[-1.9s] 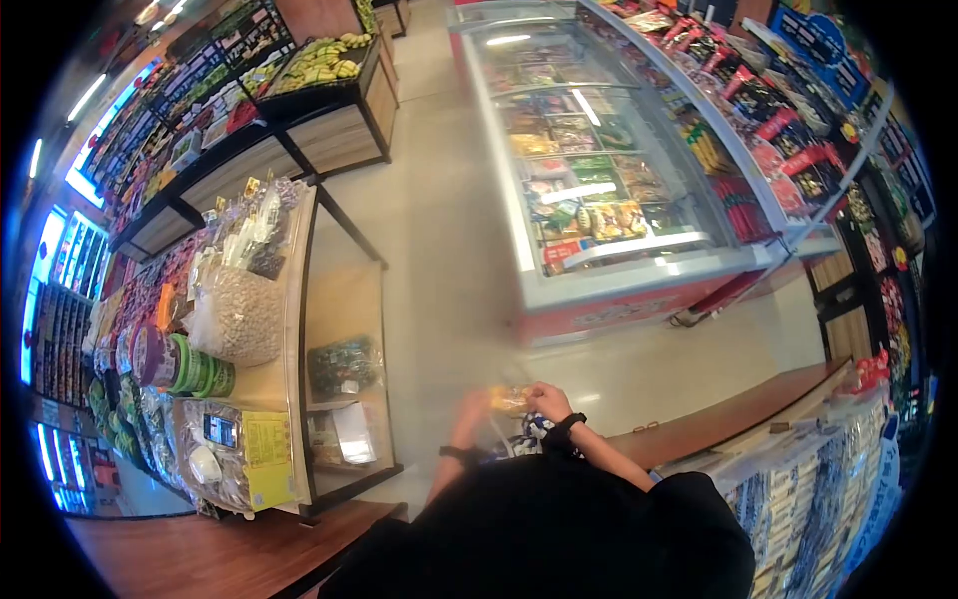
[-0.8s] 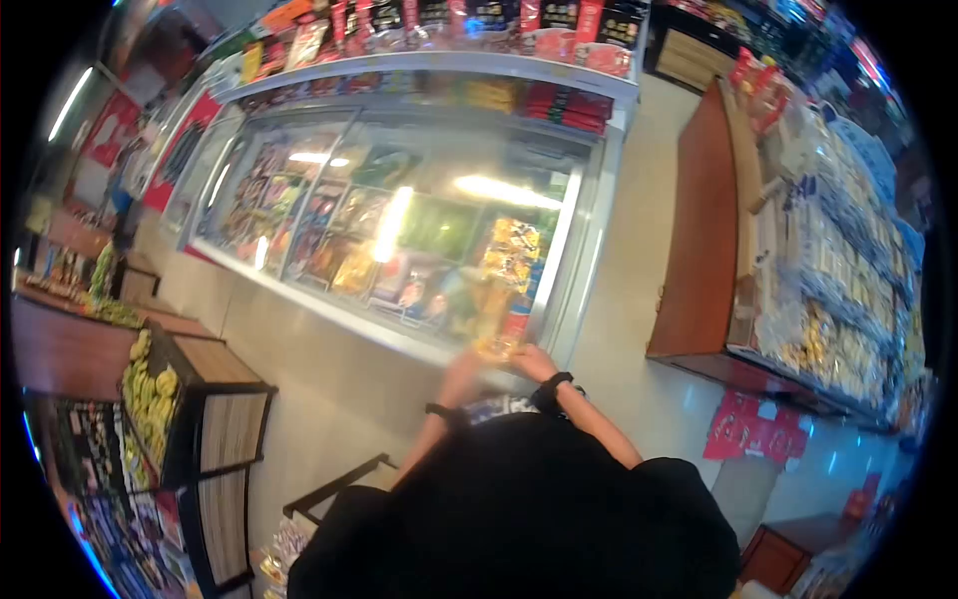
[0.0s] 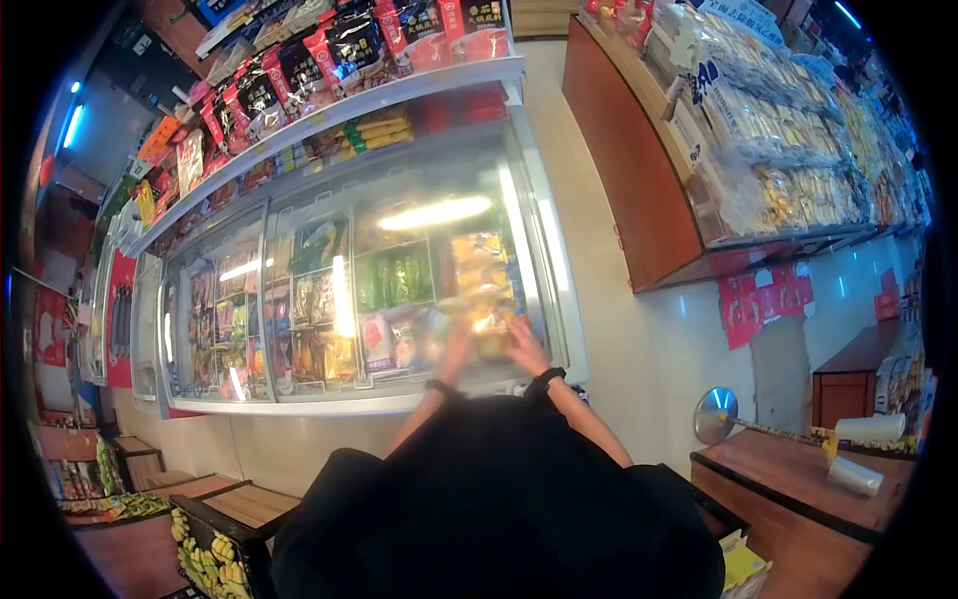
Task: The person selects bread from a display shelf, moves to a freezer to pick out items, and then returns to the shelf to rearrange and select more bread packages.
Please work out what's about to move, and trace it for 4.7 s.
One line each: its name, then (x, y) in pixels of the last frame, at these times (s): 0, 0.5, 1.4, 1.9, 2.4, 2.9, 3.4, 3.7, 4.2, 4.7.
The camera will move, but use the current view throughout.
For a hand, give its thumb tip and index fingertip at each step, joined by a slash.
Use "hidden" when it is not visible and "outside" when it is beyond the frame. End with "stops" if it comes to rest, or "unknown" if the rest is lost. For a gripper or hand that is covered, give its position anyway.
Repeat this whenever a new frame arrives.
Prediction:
yellow wrapped bread packet: hidden hidden hidden hidden (750, 219) (749, 274) (703, 343) (672, 390) (605, 445) (548, 413)
left hand: (473, 332)/(472, 321) (497, 344)/(484, 344) (654, 296)/(654, 294) (778, 239)/(774, 229) (757, 227)/(745, 218) (755, 277)/(751, 279) (711, 362)/(707, 361) (681, 413)/(675, 413) (623, 474)/(619, 472) (537, 441)/(532, 437)
right hand: (506, 347)/(507, 318) (587, 362)/(582, 352) (728, 361)/(723, 358) (783, 291)/(780, 288) (769, 232)/(765, 219) (766, 265)/(761, 265) (708, 328)/(706, 328) (681, 373)/(678, 374) (596, 426)/(593, 426) (556, 391)/(558, 392)

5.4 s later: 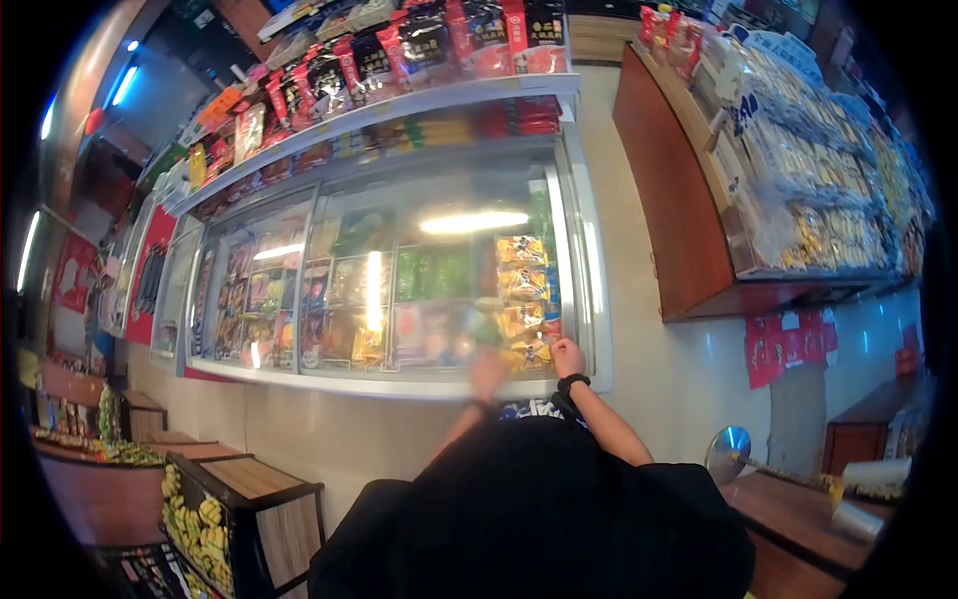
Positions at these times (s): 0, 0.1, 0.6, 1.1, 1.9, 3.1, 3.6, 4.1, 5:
yellow wrapped bread packet: hidden hidden hidden hidden hidden (799, 265) (807, 271) (765, 319) (618, 436)
left hand: (500, 360)/(495, 356) (502, 355)/(494, 343) (511, 337)/(499, 319) (604, 345)/(604, 337) (770, 338)/(766, 341) (804, 261)/(798, 259) (805, 268)/(802, 271) (788, 309)/(782, 309) (628, 448)/(616, 454)
right hand: (554, 346)/(557, 349) (551, 345)/(556, 345) (552, 347)/(551, 326) (673, 375)/(671, 373) (756, 382)/(752, 380) (810, 269)/(807, 264) (823, 279)/(819, 277) (788, 315)/(783, 317) (642, 418)/(633, 428)

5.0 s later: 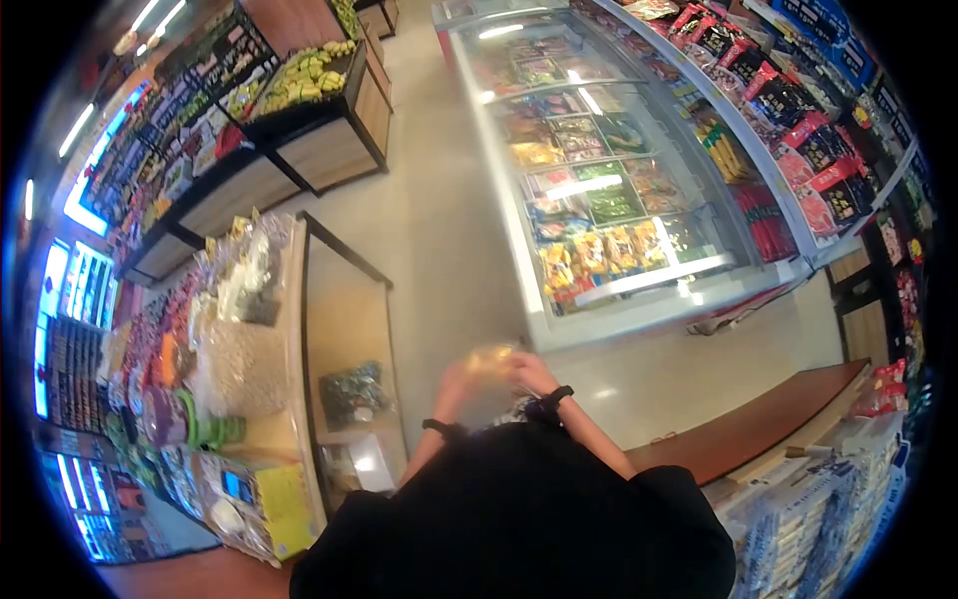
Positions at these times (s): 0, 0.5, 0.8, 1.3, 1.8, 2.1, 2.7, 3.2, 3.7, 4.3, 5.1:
yellow wrapped bread packet: (491, 361) (508, 265) (520, 243) (538, 202) (550, 215) (549, 225) stops
yellow wrapped bread packet: hidden hidden hidden hidden hidden hidden hidden hidden hidden (697, 568) (671, 544)
left hand: (478, 374)/(471, 366) (502, 257)/(502, 247) (504, 235)/(505, 230) (526, 186)/(527, 185) (534, 197)/(534, 200) (542, 203)/(556, 191) (574, 347)/(577, 347) (586, 525)/(587, 526) (653, 561)/(665, 559) (683, 565)/(697, 551) (659, 538)/(655, 538)
right hand: (512, 374)/(501, 366) (513, 290)/(515, 286) (522, 259)/(524, 256) (523, 210)/(529, 210) (536, 226)/(547, 225) (532, 242)/(541, 235) (526, 419)/(531, 419) (534, 521)/(536, 519) (618, 577)/(623, 575) (676, 571)/(686, 564) (646, 557)/(646, 555)

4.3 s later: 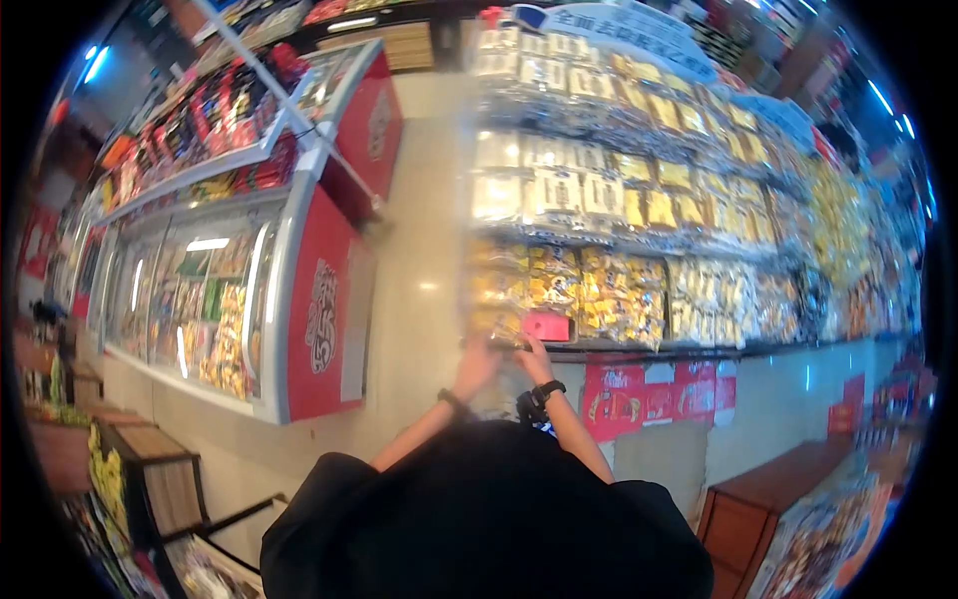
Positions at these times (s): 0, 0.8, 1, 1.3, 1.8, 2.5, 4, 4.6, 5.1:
yellow wrapped bread packet: (506, 332) (446, 367) (406, 398) (356, 437) (295, 483) (204, 422) (205, 349) stops
left hand: (496, 349)/(485, 330) (447, 373)/(452, 375) (395, 411)/(405, 409) (313, 458)/(328, 450) (306, 475)/(312, 468) (194, 426)/(198, 423) (183, 365)/(184, 359) (295, 454)/(303, 453) (394, 463)/(398, 461)
right hand: (516, 352)/(517, 336) (452, 396)/(449, 396) (394, 418)/(392, 416) (327, 466)/(322, 466) (270, 486)/(266, 490) (212, 418)/(213, 416) (211, 393)/(214, 391) (319, 477)/(321, 473) (400, 483)/(402, 478)

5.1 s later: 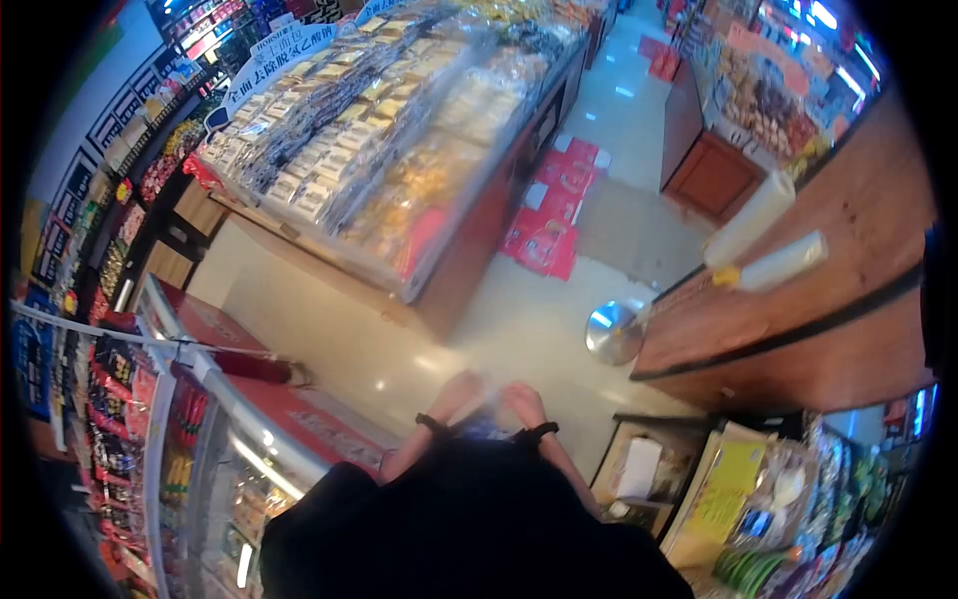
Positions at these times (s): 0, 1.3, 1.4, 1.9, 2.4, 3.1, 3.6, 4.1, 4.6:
yellow wrapped bread packet: hidden (400, 201) (401, 199) (416, 222) (424, 324) (468, 508) (420, 595) (333, 577) (285, 562)
left hand: (481, 384)/(482, 384) (402, 206)/(396, 209) (402, 200)/(396, 206) (414, 232)/(413, 235) (417, 321)/(427, 318) (477, 511)/(474, 506) outside (336, 598)/(324, 594) (287, 579)/(281, 571)
right hand: (509, 396)/(504, 394) (417, 194)/(407, 189) (418, 195)/(408, 191) (418, 202)/(418, 204) (415, 319)/(416, 320) (455, 512)/(457, 514) (406, 588)/(409, 585) (335, 564)/(329, 563) (301, 566)/(289, 555)

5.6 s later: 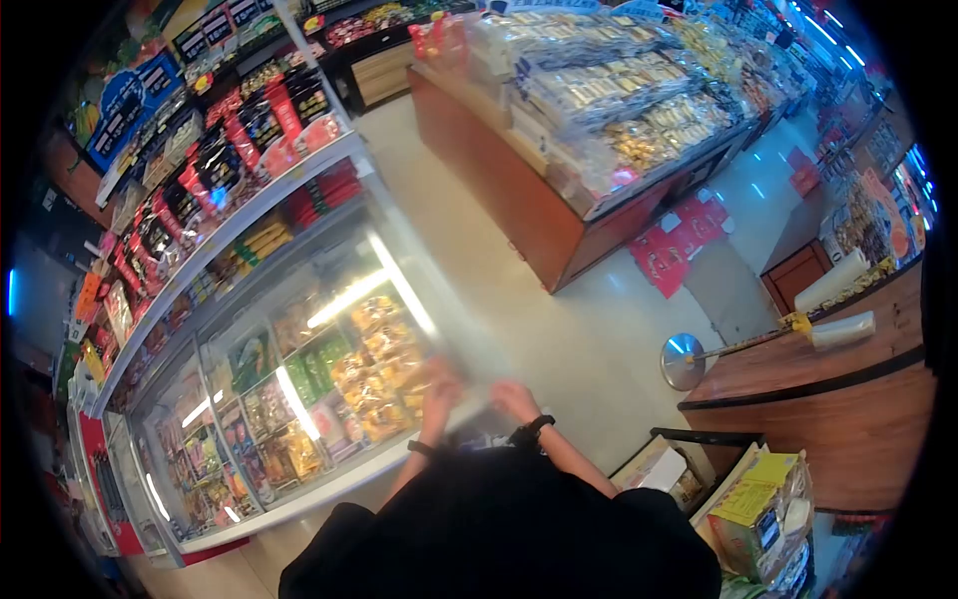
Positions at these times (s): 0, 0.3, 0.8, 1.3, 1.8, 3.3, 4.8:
yellow wrapped bread packet: hidden hidden hidden hidden hidden (615, 277) (411, 406)
left hand: (450, 388)/(456, 382) (545, 365)/(550, 359) (637, 317)/(638, 319) (650, 225)/(649, 221) (640, 168)/(626, 159) (613, 291)/(611, 289) (394, 425)/(397, 417)
right hand: (496, 391)/(490, 390) (586, 376)/(581, 375) (648, 354)/(644, 352) (681, 255)/(677, 253) (636, 190)/(632, 190) (608, 261)/(605, 265) (431, 391)/(419, 383)

